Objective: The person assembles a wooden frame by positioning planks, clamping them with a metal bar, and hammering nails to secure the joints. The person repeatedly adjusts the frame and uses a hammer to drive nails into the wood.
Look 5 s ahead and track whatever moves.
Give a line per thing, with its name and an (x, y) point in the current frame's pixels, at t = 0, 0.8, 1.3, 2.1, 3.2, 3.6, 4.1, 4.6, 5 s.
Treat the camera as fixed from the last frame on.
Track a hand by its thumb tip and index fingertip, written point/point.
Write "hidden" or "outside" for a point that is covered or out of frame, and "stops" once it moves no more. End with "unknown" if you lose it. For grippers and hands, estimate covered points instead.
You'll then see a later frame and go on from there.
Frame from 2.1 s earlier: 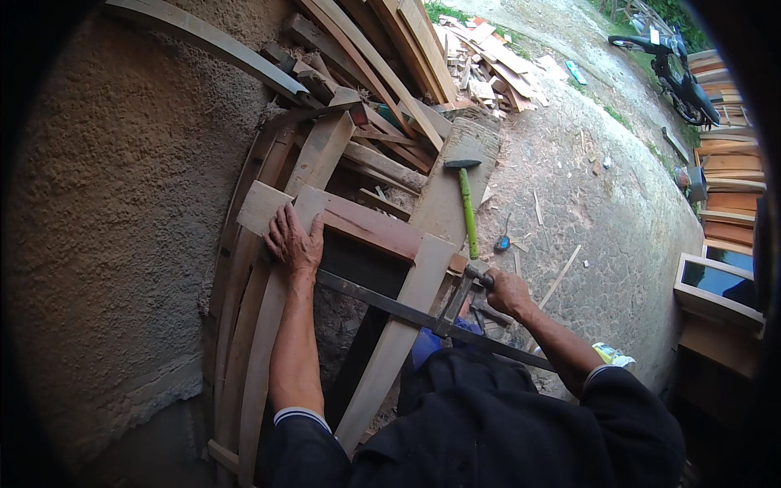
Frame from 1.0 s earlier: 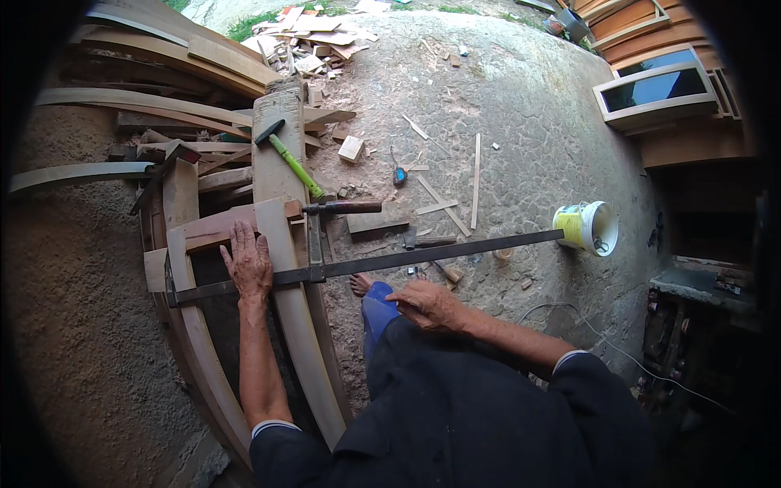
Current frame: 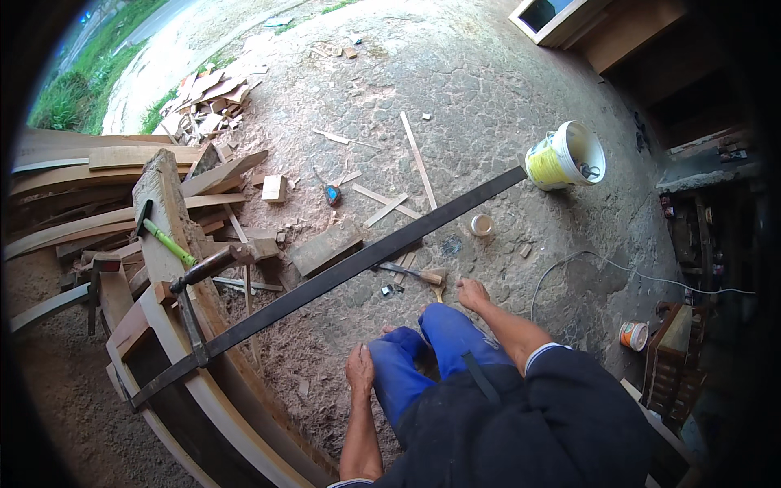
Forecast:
small bunch of nails: hidden (454, 242) (455, 240) (436, 261) (282, 353) (199, 359) (173, 343) (174, 343) (160, 336)
left hand: (364, 347)/(360, 342) (335, 303)/(324, 300) (335, 306)/(324, 303) (374, 260)/(392, 251) (283, 346)/(285, 332) (200, 364)/(203, 354) (174, 345)/(178, 336) (173, 351)/(180, 340) (160, 335)/(164, 329)
right hand: (460, 290)/(457, 285) (443, 253)/(447, 237) (445, 249)/(445, 244) (434, 247)/(433, 249) (268, 356)/(279, 353) (195, 348)/(204, 348) (176, 331)/(182, 334) (171, 338)/(178, 329) (159, 290)/(161, 287)

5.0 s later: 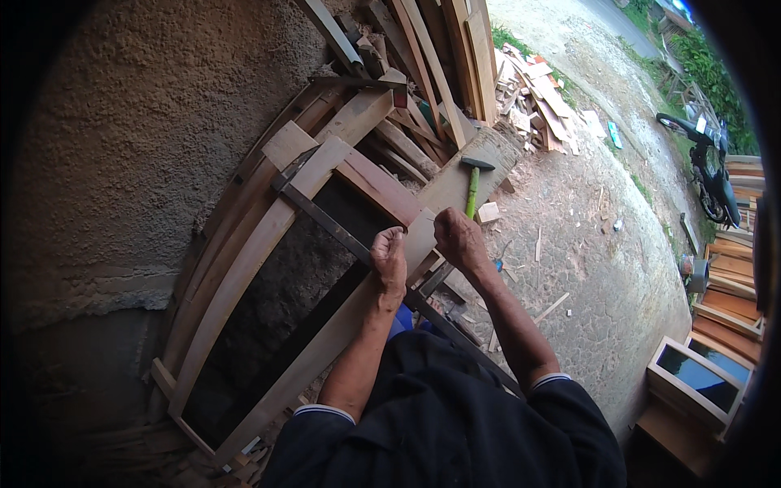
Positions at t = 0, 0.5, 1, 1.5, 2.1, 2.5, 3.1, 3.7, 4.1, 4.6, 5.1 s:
hammer with green handle: (473, 188) (473, 188) (473, 188) (480, 186) (443, 224) (445, 221) (445, 223) (441, 221) (444, 224) (439, 222) (447, 226)
left hand: (397, 230)/(401, 229) (424, 222)/(417, 219) (423, 219)/(420, 218) (417, 220)/(417, 216) (418, 218)/(416, 215) (420, 216)/(419, 216) (395, 183)/(393, 182) (408, 171)/(401, 175) stops
right hand: (439, 224)/(442, 224) (435, 219)/(440, 216) (448, 211)/(450, 199) (474, 208)/(482, 195) (464, 267)/(456, 234) stops

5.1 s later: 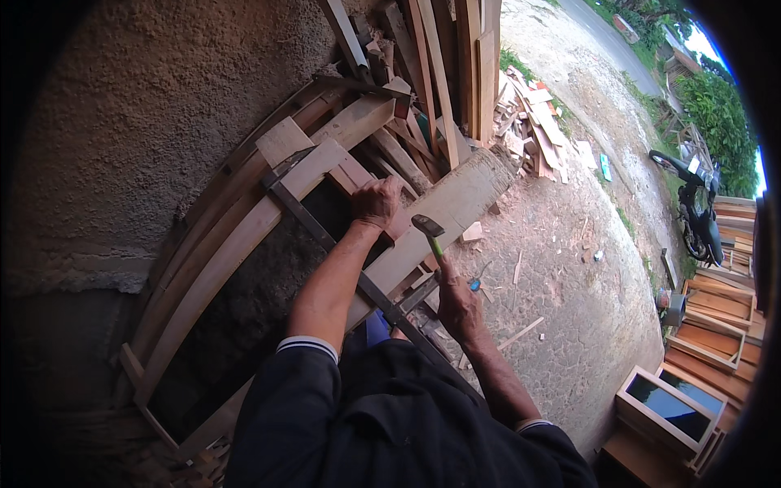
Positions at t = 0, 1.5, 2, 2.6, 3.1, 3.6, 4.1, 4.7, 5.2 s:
hammer with green handle: (434, 244) (429, 245) (451, 232) (430, 238) (437, 227) (426, 208) (422, 218) (459, 236) (467, 242)
small bunch of nails: hidden hidden hidden hidden (400, 263) (396, 245) (399, 249) hidden hidden
left hand: (402, 183)/(395, 185) (402, 184)/(394, 186) (404, 174)/(396, 186) (405, 247)/(426, 271) (384, 252)/(406, 257) (396, 247)/(397, 245) (396, 247)/(398, 247) (390, 238)/(389, 237) (391, 238)/(389, 237)
right hand: (448, 289)/(445, 250) (447, 294)/(435, 254) (449, 287)/(453, 248) (421, 284)/(421, 276) (414, 261)/(411, 262) (409, 241)/(409, 241) (406, 250)/(408, 247) (440, 270)/(443, 253) (449, 278)/(453, 259)

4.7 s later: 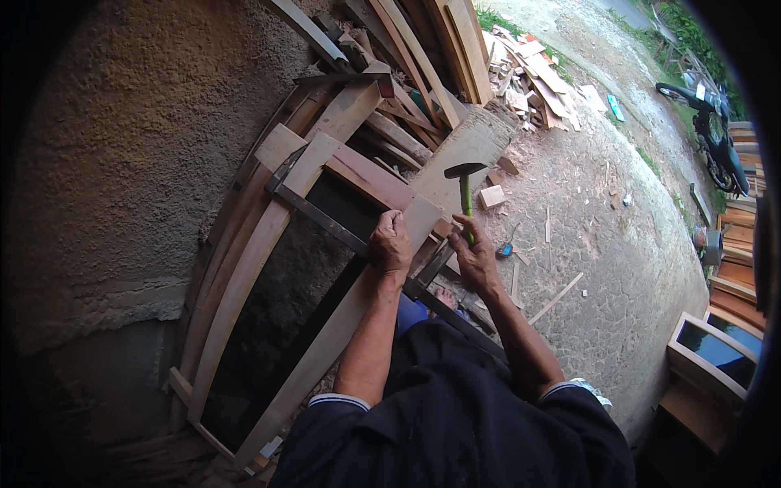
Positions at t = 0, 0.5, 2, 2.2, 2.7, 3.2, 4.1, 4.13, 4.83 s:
hammer with green handle: (466, 199) (476, 203) (424, 220) (425, 219) (423, 220) (428, 228) (434, 230) (429, 224) (427, 224)
left hand: (399, 215)/(399, 214) (399, 214)/(398, 214) (405, 215)/(404, 213) (390, 194)/(391, 194) (399, 157)/(391, 162) (400, 158)/(392, 163) (401, 161)/(393, 167) (401, 160)/(393, 166) (397, 156)/(390, 161)
right hand: (454, 236)/(454, 219) (465, 244)/(465, 224) (459, 264)/(437, 226) stops

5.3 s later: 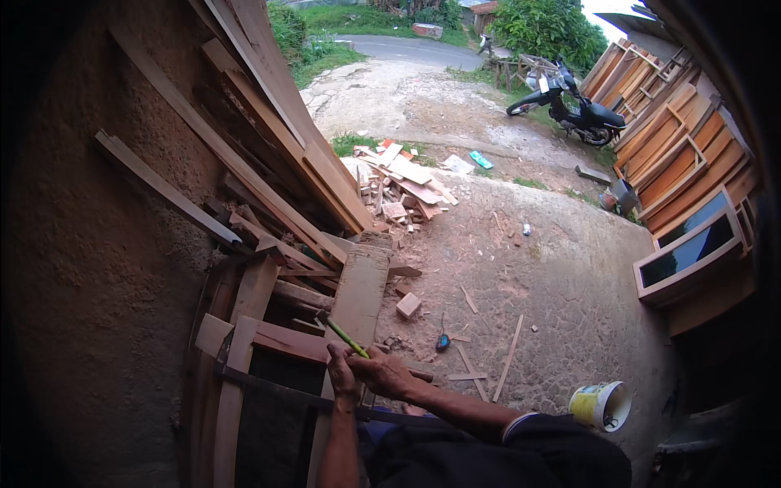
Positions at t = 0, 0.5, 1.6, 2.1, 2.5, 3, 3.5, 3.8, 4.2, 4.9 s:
hammer with green handle: (345, 338) (333, 352) (345, 328) (349, 328) (344, 337) (345, 332) (346, 310) (333, 313) (324, 320) (318, 328)
left hand: (326, 345)/(358, 349) (330, 361)/(350, 363) (328, 375)/(334, 370) (332, 372)/(334, 370) (340, 368)/(343, 371) (328, 375)/(333, 363) (323, 370)/(322, 366) (333, 363)/(325, 361) (337, 355)/(331, 356) (336, 354)/(332, 356)
right hand: (360, 373)/(349, 362) (359, 384)/(355, 374) (352, 366)/(355, 364) (350, 362)/(353, 360) (350, 373)/(353, 366) (352, 370)/(353, 364) (356, 345)/(356, 344) (348, 346)/(346, 343) (341, 353)/(341, 348) (335, 356)/(337, 351)

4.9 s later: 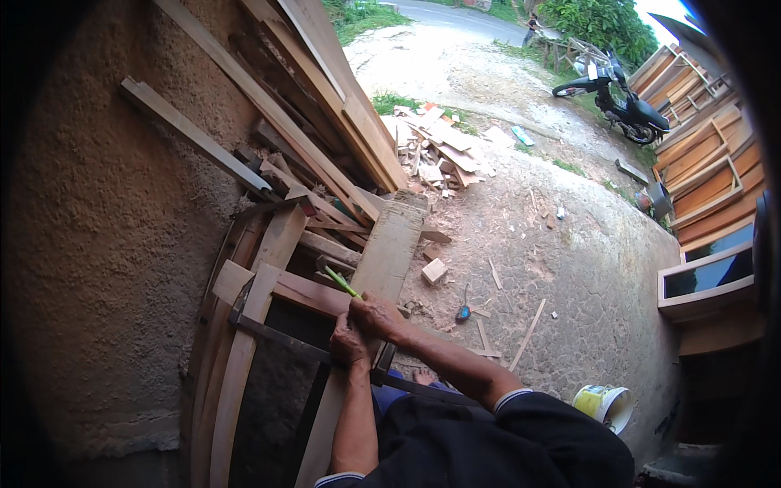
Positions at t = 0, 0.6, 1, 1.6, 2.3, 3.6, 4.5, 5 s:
hammer with green handle: (342, 283) (369, 297) (374, 307) (368, 312) stops
left hand: (356, 312)/(353, 314) (351, 315)/(348, 311) (353, 314)/(352, 311) (354, 313)/(354, 311) (330, 271)/(325, 275) (333, 273)/(330, 278) stops
right hand: (356, 314)/(358, 309) (391, 332)/(384, 301) (408, 342)/(390, 312) (406, 341)/(383, 316) (408, 343)/(383, 314) stops

